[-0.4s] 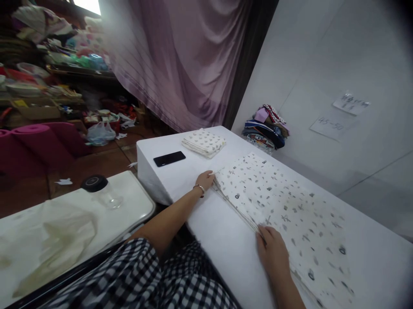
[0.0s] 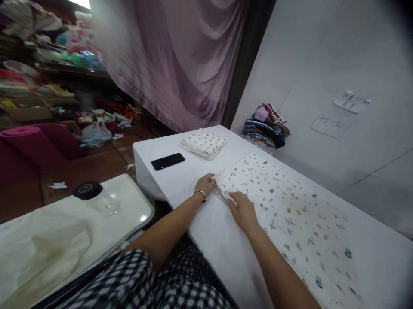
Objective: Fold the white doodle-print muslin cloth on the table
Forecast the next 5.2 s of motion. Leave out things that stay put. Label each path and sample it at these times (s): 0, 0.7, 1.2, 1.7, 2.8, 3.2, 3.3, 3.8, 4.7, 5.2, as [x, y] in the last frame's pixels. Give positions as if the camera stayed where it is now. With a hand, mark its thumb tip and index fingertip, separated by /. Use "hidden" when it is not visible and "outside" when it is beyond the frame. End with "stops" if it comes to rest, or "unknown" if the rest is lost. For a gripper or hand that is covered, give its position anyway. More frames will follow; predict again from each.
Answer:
white doodle-print muslin cloth: [290, 216] [283, 207] [282, 206] stops
left hand: [213, 180]/[215, 176] [214, 181]/[215, 177] [213, 182]/[215, 177] [213, 181]/[215, 178] [208, 177]/[208, 177] [212, 183]/[210, 184] [211, 181]/[210, 182] [210, 179]/[212, 175] [210, 180]/[211, 171] [210, 179]/[211, 171]
right hand: [231, 200]/[227, 195] [219, 181]/[217, 183] [216, 184]/[216, 185] [218, 180]/[216, 180] [220, 180]/[218, 181] [219, 180]/[217, 180] [219, 180]/[216, 180] [216, 180]/[213, 181] [214, 181]/[211, 182] [215, 179]/[212, 184]

